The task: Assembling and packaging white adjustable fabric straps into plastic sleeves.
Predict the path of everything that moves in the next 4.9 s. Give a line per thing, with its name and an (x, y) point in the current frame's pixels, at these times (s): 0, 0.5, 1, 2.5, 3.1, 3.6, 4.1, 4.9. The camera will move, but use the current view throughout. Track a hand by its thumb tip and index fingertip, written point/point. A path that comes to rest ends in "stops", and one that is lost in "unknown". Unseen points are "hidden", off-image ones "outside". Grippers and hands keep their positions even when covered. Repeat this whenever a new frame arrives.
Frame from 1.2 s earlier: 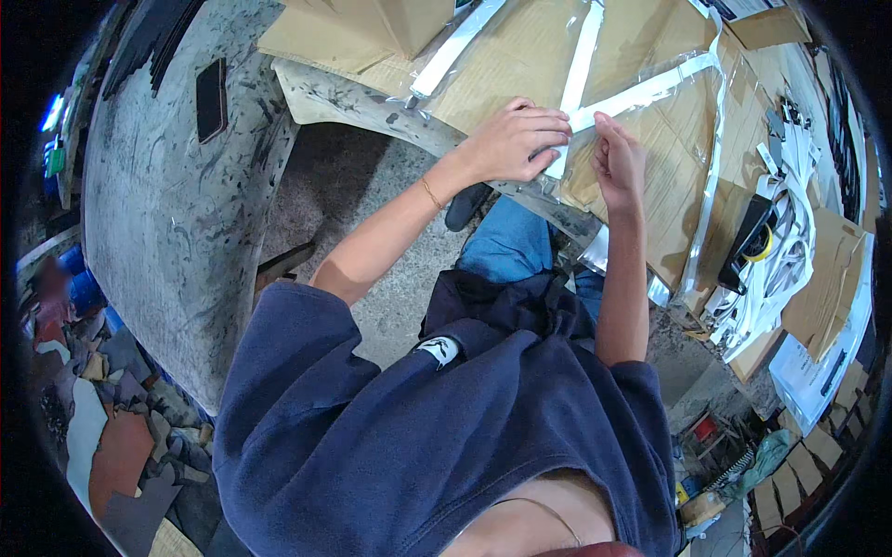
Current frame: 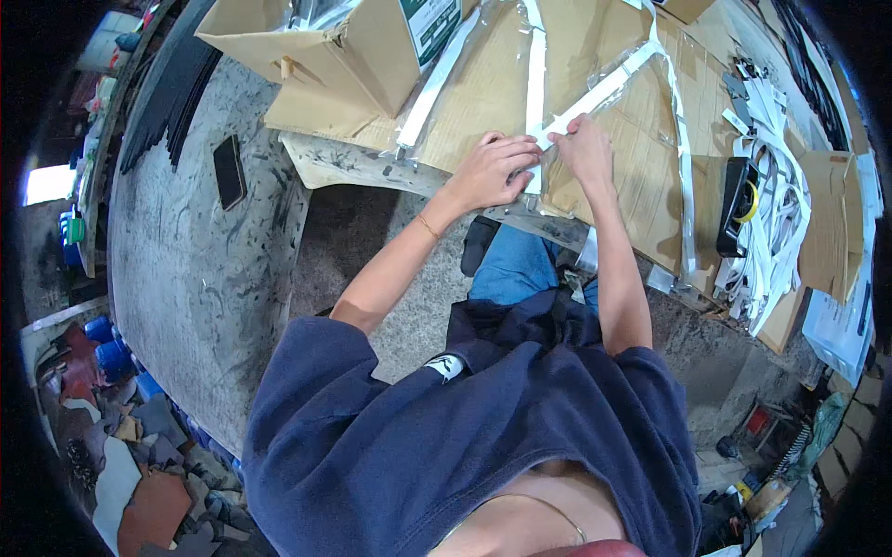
white Y-shaped strap in clear plastic sleeve: (624, 72) (628, 74) (638, 68) (642, 33) hidden hidden outside outside
left hand: (528, 176)/(537, 163) (524, 174)/(533, 162) (536, 167)/(540, 143) (554, 150)/(541, 129) unknown
right hand: (557, 135)/(577, 128) (548, 139)/(566, 140) (542, 128)/(562, 125) (655, 1)/outside unknown

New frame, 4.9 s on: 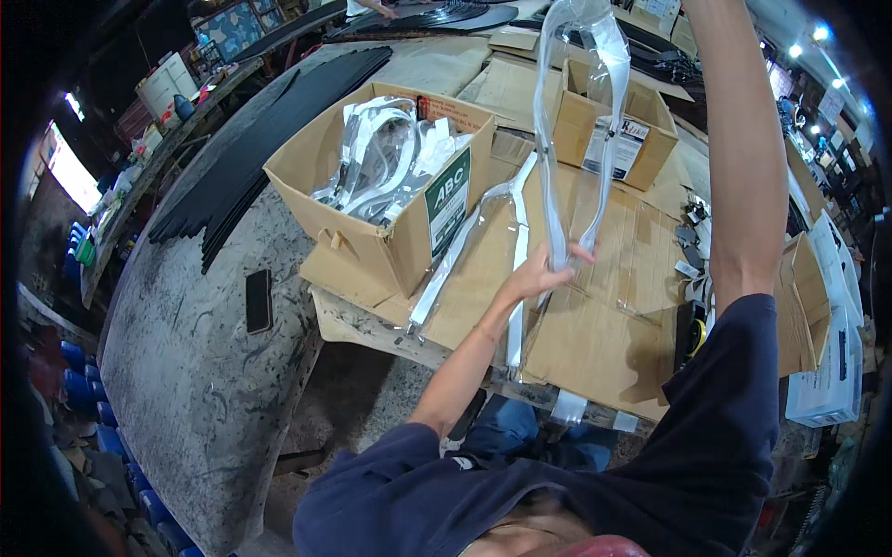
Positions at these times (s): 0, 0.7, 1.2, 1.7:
white Y-shaped strap in clear plastic sleeve: (546, 146) (509, 225) (510, 230) (528, 240)
left hand: (573, 277)/(587, 255) (445, 369)/(458, 348) (453, 294)/(443, 286) (570, 407)/(568, 403)

